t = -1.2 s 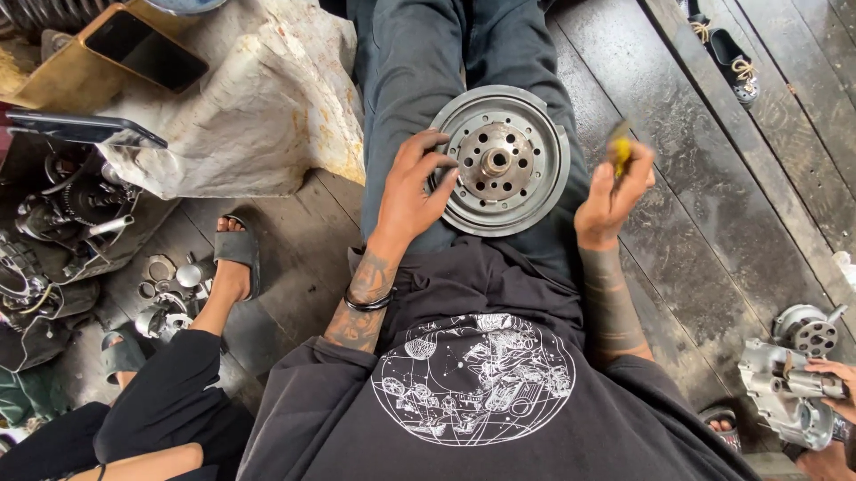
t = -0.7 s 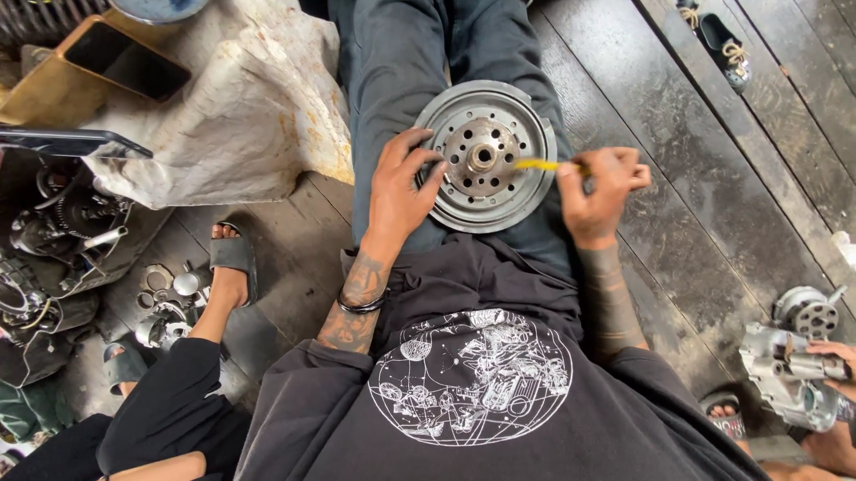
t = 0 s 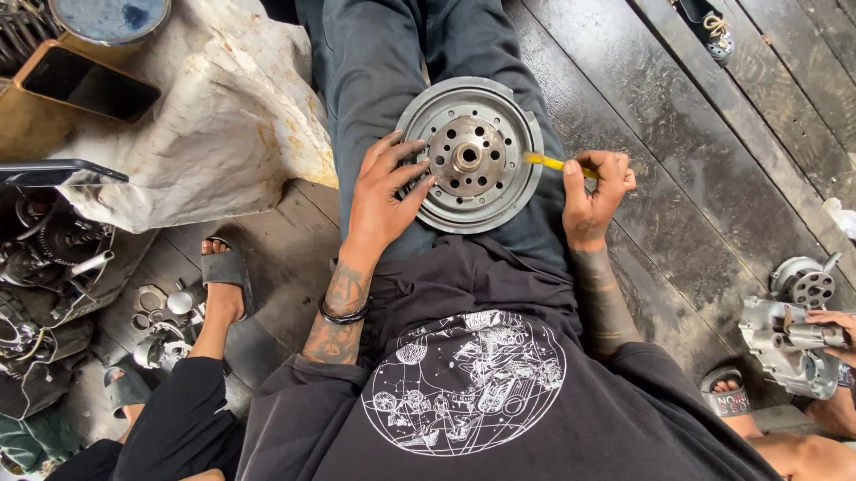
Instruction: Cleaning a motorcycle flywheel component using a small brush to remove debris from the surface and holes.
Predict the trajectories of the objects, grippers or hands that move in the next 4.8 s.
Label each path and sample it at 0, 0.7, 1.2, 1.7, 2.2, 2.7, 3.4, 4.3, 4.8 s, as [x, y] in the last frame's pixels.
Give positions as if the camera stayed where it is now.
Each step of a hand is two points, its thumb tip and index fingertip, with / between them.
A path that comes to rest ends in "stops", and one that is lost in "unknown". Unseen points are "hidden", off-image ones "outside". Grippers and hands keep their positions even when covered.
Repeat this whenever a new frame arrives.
small yellow brush: [554, 163] [536, 163] [510, 173] [504, 179] [520, 131] [476, 119] [448, 128] [460, 105] [443, 125]
left hand: [432, 173]/[431, 164] [431, 170]/[429, 166] [428, 167]/[427, 166] [428, 166]/[427, 167] [427, 165]/[426, 166] [428, 171]/[427, 161] [402, 166]/[388, 129] [407, 168]/[400, 132] [407, 167]/[403, 135]
right hand: [564, 160]/[573, 162] [544, 165]/[560, 168] [523, 165]/[544, 165] [528, 157]/[544, 163] [535, 108]/[557, 110] [481, 105]/[513, 100] [454, 110]/[489, 95] [456, 106]/[492, 91] [444, 116]/[481, 102]

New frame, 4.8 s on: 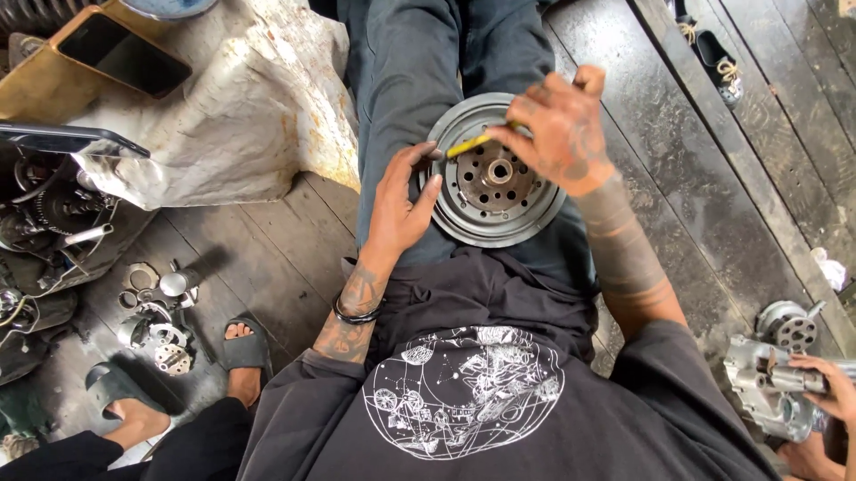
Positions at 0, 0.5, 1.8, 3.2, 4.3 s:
small yellow brush: [476, 142] [537, 141] [507, 247] [514, 224] [489, 280]
left hand: [437, 178]/[436, 146] [454, 185]/[446, 149] [457, 184]/[454, 143] [476, 209]/[470, 147] [466, 202]/[463, 147]
right hand: [479, 133]/[516, 123] [549, 141]/[573, 147] [517, 234]/[527, 201] [531, 205]/[538, 176] [496, 266]/[506, 217]

